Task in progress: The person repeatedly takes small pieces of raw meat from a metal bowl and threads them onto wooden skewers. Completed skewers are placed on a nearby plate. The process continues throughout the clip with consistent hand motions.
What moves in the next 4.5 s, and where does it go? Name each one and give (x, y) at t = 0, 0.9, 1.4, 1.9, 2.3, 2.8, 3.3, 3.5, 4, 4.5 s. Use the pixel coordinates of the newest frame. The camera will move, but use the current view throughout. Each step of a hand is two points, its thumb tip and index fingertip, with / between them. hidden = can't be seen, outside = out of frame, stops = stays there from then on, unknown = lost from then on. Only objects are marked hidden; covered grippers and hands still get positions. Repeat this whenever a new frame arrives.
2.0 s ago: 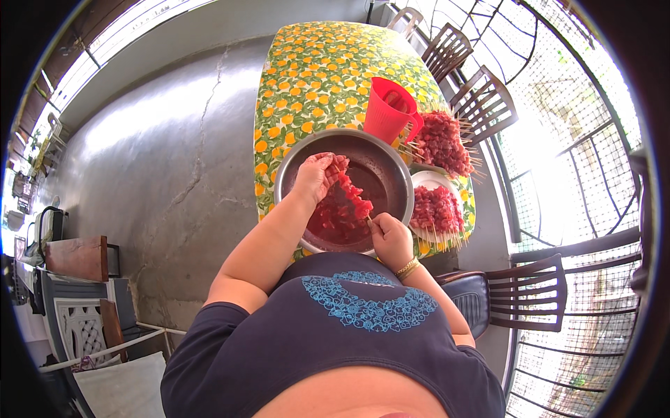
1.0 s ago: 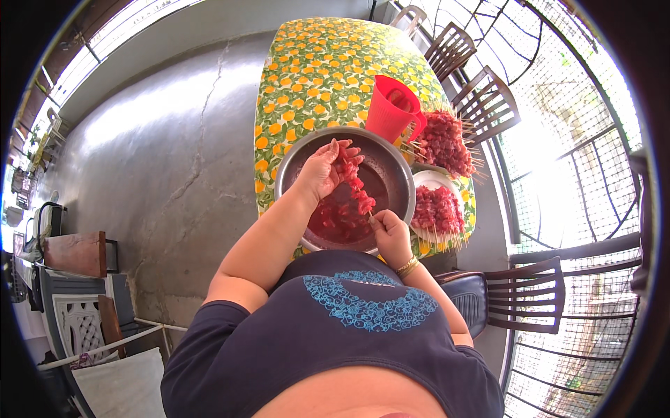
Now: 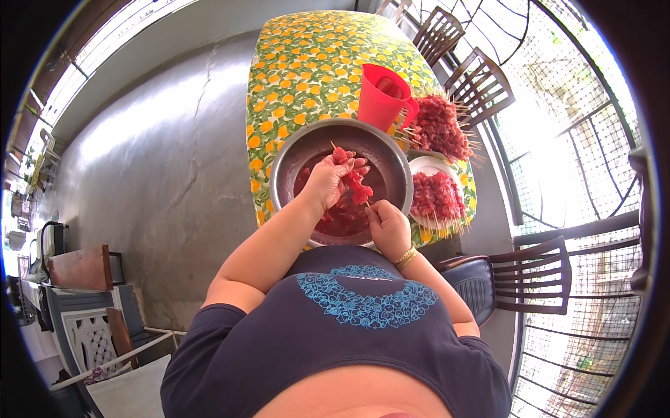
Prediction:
wooden skewer loaded with meat: (353, 180) (379, 181) (394, 188) (371, 181) (368, 181) (366, 187) (355, 187) stops
raw meat piece: hidden hidden hidden (323, 197) (322, 173) (323, 170) (332, 163) (332, 160) stops
left hand: (349, 158)/(351, 154) (358, 150)/(365, 157) (368, 208)/(374, 201) (321, 205)/(328, 200) (324, 174)/(327, 166) (325, 169)/(330, 164) (328, 153)/(336, 151) (326, 148)/(335, 148) (323, 148)/(330, 148) (326, 143)/(333, 146)
right hand: (370, 210)/(374, 213) (389, 212)/(392, 215) (402, 221)/(405, 224) (385, 212)/(389, 216) (382, 212)/(386, 216) (382, 218)/(386, 222) (377, 218)/(382, 220) stops

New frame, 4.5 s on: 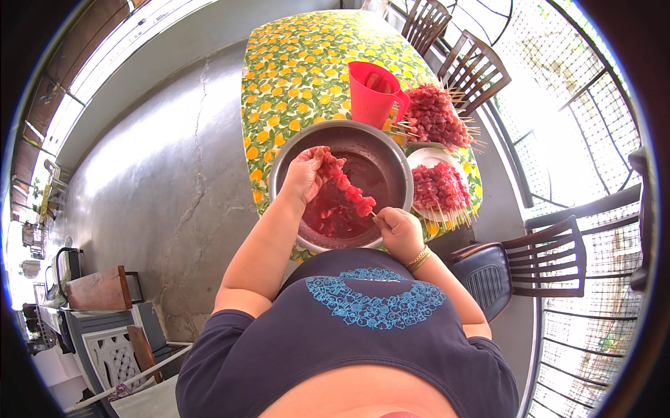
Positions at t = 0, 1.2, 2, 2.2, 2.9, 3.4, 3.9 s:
wooden skewer loaded with meat: (350, 189) (377, 181) hidden hidden hidden hidden hidden
raw meat piece: (329, 161) (362, 157) hidden hidden hidden hidden hidden
left hand: (319, 147)/(327, 150) (326, 153)/(336, 155) (367, 182)/(353, 167) (373, 206)/(376, 201) (305, 200)/(302, 194) (358, 207)/(360, 203) (330, 203)/(328, 198)
right hand: (377, 220)/(385, 223) (399, 214)/(402, 217) (442, 134)/(447, 137) (378, 84)/(379, 85) (359, 71)/(364, 69) (363, 82)/(358, 80) (365, 76)/(364, 77)

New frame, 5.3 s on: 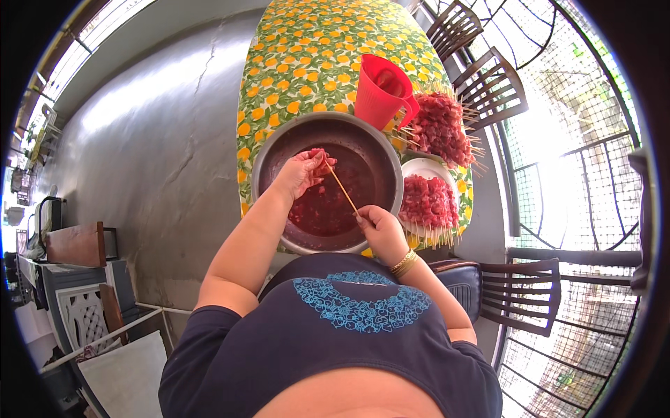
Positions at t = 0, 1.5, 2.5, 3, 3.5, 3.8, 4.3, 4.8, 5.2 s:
wooden skewer: (342, 189) (339, 184) (338, 185) (338, 188) (339, 190) (338, 186) (333, 187) (350, 173) (364, 181)
raw meat piece: (319, 160) (326, 152) (325, 158) (328, 164) (329, 164) (326, 162) (324, 157) (358, 188) (365, 191)
left hand: (320, 152)/(324, 156) (314, 134)/(329, 142) (316, 137)/(333, 144) (320, 142)/(329, 149) (320, 143)/(337, 152) (316, 135)/(332, 143) (315, 136)/(327, 142) (353, 165)/(362, 176) (346, 172)/(351, 162)
right hand: (360, 218)/(360, 217) (353, 216)/(350, 215) (351, 216)/(349, 216) (350, 218)/(350, 217) (350, 217)/(350, 217) (350, 217)/(350, 217) (347, 220)/(349, 217) (354, 209)/(354, 210) (366, 215)/(366, 218)

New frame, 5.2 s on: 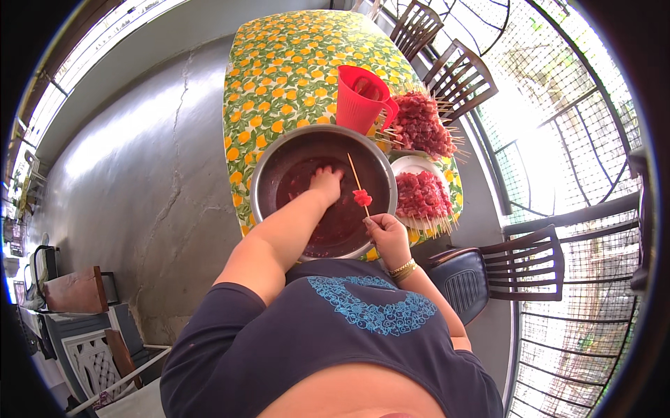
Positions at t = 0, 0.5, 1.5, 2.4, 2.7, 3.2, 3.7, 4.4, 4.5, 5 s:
raw meat piece: (362, 198) (363, 199) (358, 201) (364, 201) (365, 198) (363, 196) (363, 190) (377, 191) (374, 192) (359, 197)
raw meat piece: hidden hidden (318, 167) (331, 170) (335, 167) (343, 167) (355, 179) (369, 182) (367, 183) (350, 189)
left hand: (338, 185)/(341, 175) (339, 225)/(346, 222) (309, 154)/(315, 154) (323, 158)/(326, 156) (332, 158)/(333, 156) (331, 153)/(341, 155) (345, 166)/(355, 169) (341, 224)/(345, 215) (334, 227)/(340, 221) (310, 183)/(315, 183)
right hand: (367, 220)/(367, 223) (368, 221)/(368, 223) (375, 218)/(377, 217) (382, 217)/(383, 216) (381, 217)/(383, 217) (377, 216)/(377, 216) (375, 208)/(374, 210) (389, 211)/(390, 213) (387, 210)/(388, 212) (373, 214)/(374, 215)

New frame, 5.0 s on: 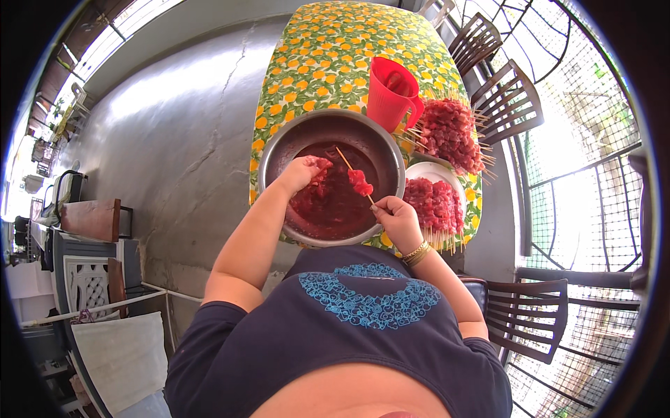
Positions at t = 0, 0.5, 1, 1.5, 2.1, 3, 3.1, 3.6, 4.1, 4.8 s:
wooden skewer: (355, 176) (354, 181) (352, 177) (351, 174) (356, 177) (357, 174) (354, 176) (355, 178) (360, 181) (377, 172)
raw meat piece: (363, 188) (362, 192) (361, 189) (360, 188) (365, 189) (365, 185) (362, 187) (363, 190) (368, 189) (385, 182)
raw meat piece: (320, 170) (319, 160) (326, 152) (331, 151) (340, 154) (342, 157) (340, 159) (342, 164) (349, 166) hidden
left hand: (323, 165)/(329, 165) (318, 147)/(325, 150) (327, 141)/(332, 145) (329, 137)/(334, 144) (335, 141)/(338, 143) (317, 137)/(341, 139) (317, 136)/(340, 140) (325, 137)/(342, 139) (343, 147)/(350, 150) (341, 156)/(342, 155)
right hand: (373, 208)/(374, 210) (373, 213)/(375, 214) (374, 210)/(377, 209) (374, 208)/(376, 208) (379, 208)/(381, 208) (376, 206)/(377, 207) (375, 208)/(375, 209) (376, 210)/(379, 211) (380, 209)/(383, 209) (394, 200)/(394, 205)

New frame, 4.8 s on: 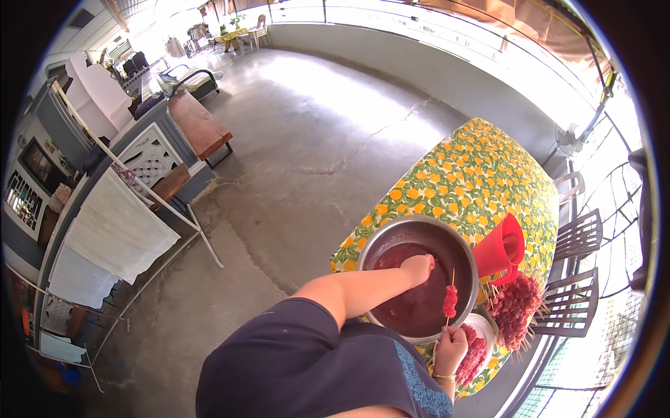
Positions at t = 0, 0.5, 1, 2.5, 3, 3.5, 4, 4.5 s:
wooden skewer: (450, 300) (454, 306) (441, 293) (429, 294) stops
raw meat piece: (449, 311) (452, 317) (441, 306) (428, 308) (432, 309) stops
raw meat piece: hidden hidden (411, 281) (426, 260) (430, 270) (435, 273) (437, 266) (438, 276)
left hand: (432, 268)/(432, 267) (427, 312)/(433, 310) (414, 280)/(417, 281) (429, 255)/(427, 249) (425, 266)/(427, 272) (429, 263)/(432, 283) (440, 255)/(443, 260) (441, 261)/(445, 267)
right hand: (444, 329)/(442, 332) (447, 335)/(444, 339) (438, 325)/(437, 326) (426, 328)/(427, 330) stops

